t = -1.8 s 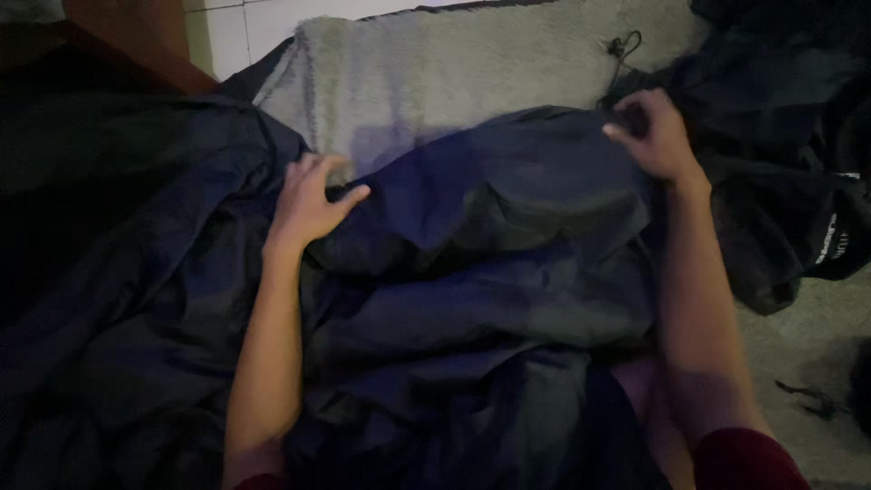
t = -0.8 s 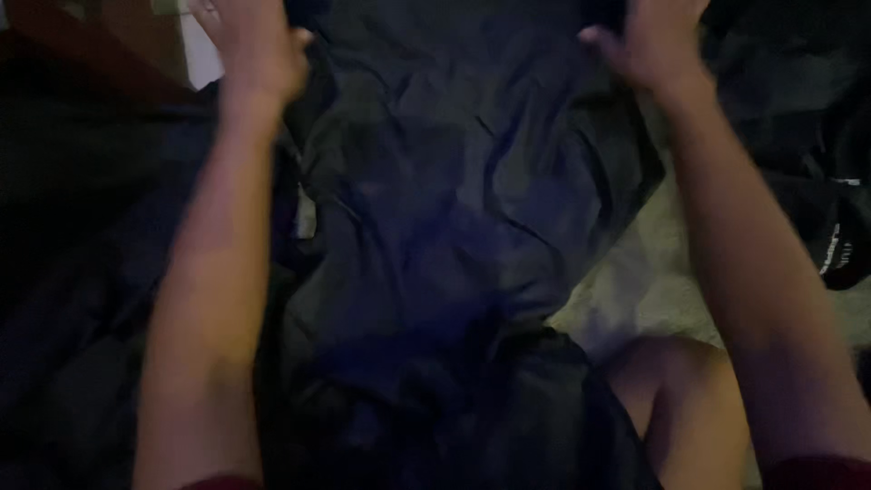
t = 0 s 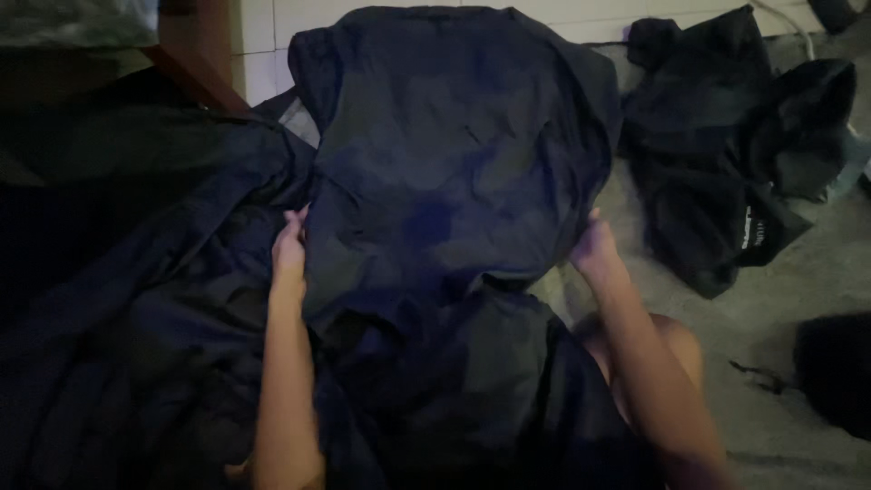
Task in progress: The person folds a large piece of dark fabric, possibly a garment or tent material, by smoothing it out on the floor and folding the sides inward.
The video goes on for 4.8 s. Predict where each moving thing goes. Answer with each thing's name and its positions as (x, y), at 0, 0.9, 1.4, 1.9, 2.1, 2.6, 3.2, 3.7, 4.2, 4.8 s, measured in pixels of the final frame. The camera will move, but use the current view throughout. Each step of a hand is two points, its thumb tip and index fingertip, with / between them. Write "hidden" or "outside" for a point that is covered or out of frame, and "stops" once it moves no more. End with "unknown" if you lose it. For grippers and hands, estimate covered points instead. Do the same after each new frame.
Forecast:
large dark navy fabric: (446, 234) (452, 236) (456, 226) (447, 227) (445, 229) (448, 225) (453, 206) (444, 228) (453, 256) (464, 209)
left hand: (304, 205)/(316, 210) (319, 236)/(312, 219) (406, 260)/(390, 205) (381, 272)/(353, 213) (390, 281)/(369, 214) (403, 263)/(395, 223) (425, 155)/(403, 97) (344, 210)/(318, 185) (344, 217)/(334, 184) (352, 100)/(345, 88)
right hand: (591, 198)/(577, 203) (571, 201)/(584, 195) (554, 206)/(586, 161) (569, 171)/(561, 179) (579, 187)/(584, 170) (574, 182)/(597, 158) (500, 132)/(532, 78) (561, 201)/(576, 185) (582, 205)/(593, 191) (549, 61)/(563, 47)

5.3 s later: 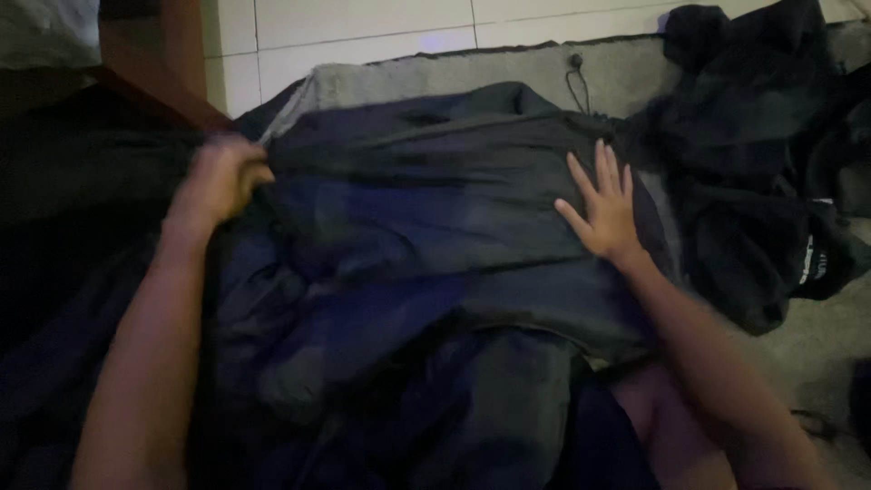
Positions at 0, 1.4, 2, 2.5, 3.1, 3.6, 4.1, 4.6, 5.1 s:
large dark navy fabric: (449, 265) (459, 260) (438, 268) (423, 269) (432, 270) (453, 276) (462, 280) (462, 273) (472, 252)
left hand: (273, 167)/(267, 165) (385, 202)/(345, 159) (342, 217)/(338, 205) (297, 187)/(290, 188) (315, 207)/(291, 208) (273, 196)/(281, 179) (288, 204)/(277, 200) (335, 223)/(328, 207) (305, 129)/(283, 123)
right hand: (555, 204)/(567, 155) (518, 168)/(535, 118) (354, 203)/(340, 146) (335, 226)/(320, 143) (464, 196)/(450, 132) (609, 188)/(607, 174) (643, 184)/(653, 193) (583, 226)/(587, 201) (621, 68)/(635, 57)

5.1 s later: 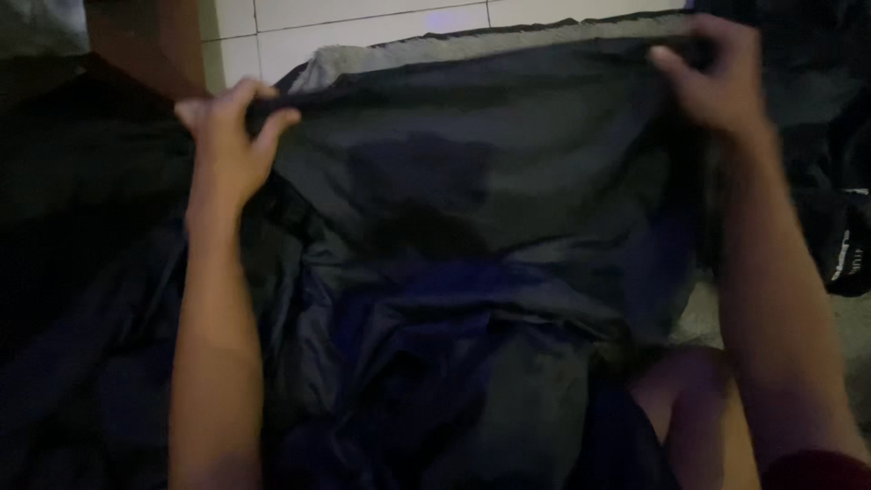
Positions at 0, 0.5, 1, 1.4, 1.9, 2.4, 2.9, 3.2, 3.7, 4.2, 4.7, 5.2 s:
large dark navy fabric: (483, 252) (469, 253) (474, 256) (473, 253) (465, 265) (448, 264) (466, 274) (465, 274) (451, 335) (468, 440) outside (442, 481)
left hand: (304, 124)/(281, 118) (416, 198)/(373, 139) (411, 208)/(367, 144) (405, 201)/(357, 139) (291, 241)/(281, 250) (353, 275)/(312, 238) (422, 253)/(383, 198) (421, 257)/(391, 208) (448, 418)/(456, 390) (456, 465)/(432, 417) outside outside
right hand: (644, 52)/(660, 40) (534, 183)/(551, 122) (526, 184)/(544, 121) (525, 180)/(546, 118) (526, 177)/(551, 118) (541, 164)/(559, 108) (538, 226)/(540, 169) (535, 253)/(538, 206) (550, 319)/(533, 279) (649, 345)/(664, 325) outside (546, 467)/(536, 440)

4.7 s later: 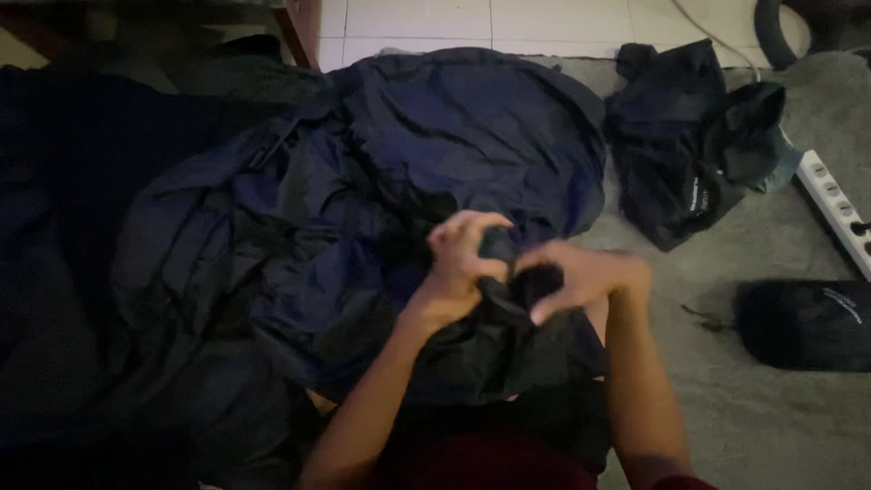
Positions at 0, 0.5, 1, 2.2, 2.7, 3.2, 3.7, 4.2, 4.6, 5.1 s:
large dark navy fabric: (449, 238) (441, 244) (452, 221) (484, 184) (448, 132) (449, 116) (438, 181) (451, 164) (457, 145) (466, 164)
left hand: (485, 279)/(502, 277) (411, 276)/(409, 214) (350, 178)/(360, 166) (493, 156)/(507, 145) outside outside (267, 125)/(272, 120) (268, 158)/(276, 165) (265, 74)/(252, 95) (391, 186)/(362, 163)
right hand: (529, 333)/(512, 290) (502, 266)/(497, 249) (559, 216)/(542, 196) (444, 230)/(463, 212) (598, 160)/(593, 151) (832, 96)/(842, 48) (562, 171)/(551, 178) (604, 177)/(641, 142) (642, 143)/(674, 116) (543, 206)/(592, 161)

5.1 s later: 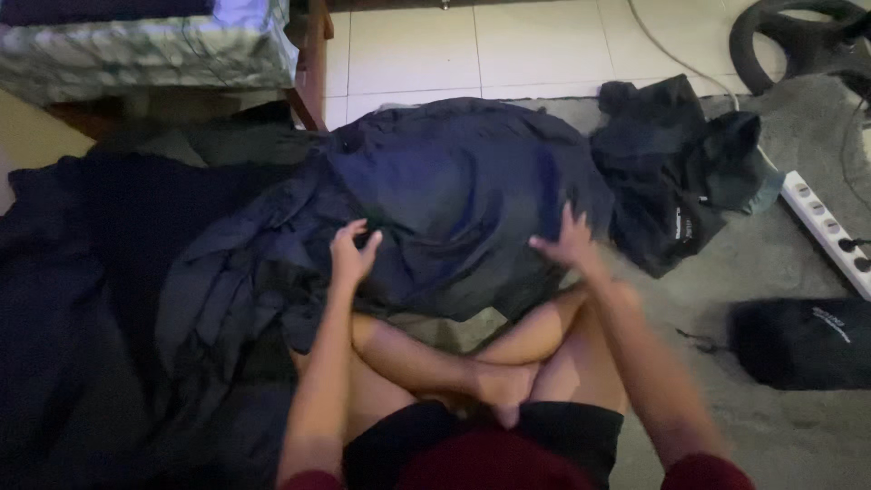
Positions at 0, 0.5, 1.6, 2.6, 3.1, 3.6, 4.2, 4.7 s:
large dark navy fabric: (456, 211) (459, 197) (464, 214) (472, 266) (476, 274) (470, 280) (473, 273) (466, 255)
left hand: (389, 236)/(363, 217) (377, 221)/(359, 215) (371, 264)/(356, 239) (374, 326)/(335, 292) (461, 344)/(462, 307) (446, 325)/(425, 328) (431, 238)/(428, 226) (398, 193)/(386, 191)
right hand: (529, 244)/(572, 199) (553, 210)/(570, 192) (592, 254)/(599, 232) (518, 313)/(528, 287) (528, 377)/(530, 371) (498, 306)/(521, 300) (530, 274)/(529, 237) (527, 224)/(538, 208)

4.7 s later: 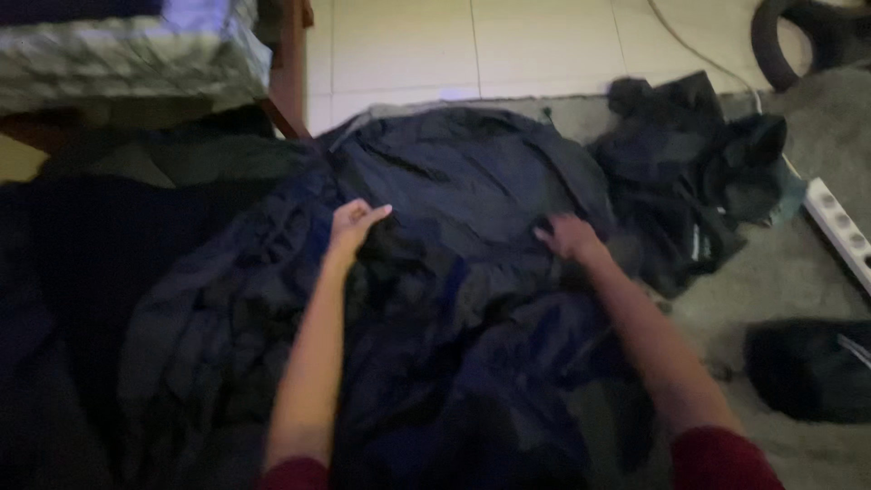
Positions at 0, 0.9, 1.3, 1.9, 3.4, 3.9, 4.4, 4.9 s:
large dark navy fabric: (470, 286) (471, 278) (481, 262) (475, 259) (477, 248) (476, 246) (471, 227) (469, 225)
left hand: (394, 222)/(381, 219) (332, 218)/(312, 196) (292, 157)/(282, 131) (412, 233)/(393, 196) (424, 225)/(388, 185) (438, 204)/(397, 170) (432, 196)/(398, 147) (428, 185)/(366, 145)
right hand: (535, 249)/(546, 230) (561, 264)/(565, 234) (612, 147)/(622, 117) (525, 224)/(547, 185) (525, 211)/(548, 171) (478, 180)/(500, 146) (476, 172)/(495, 128) (532, 163)/(561, 130)

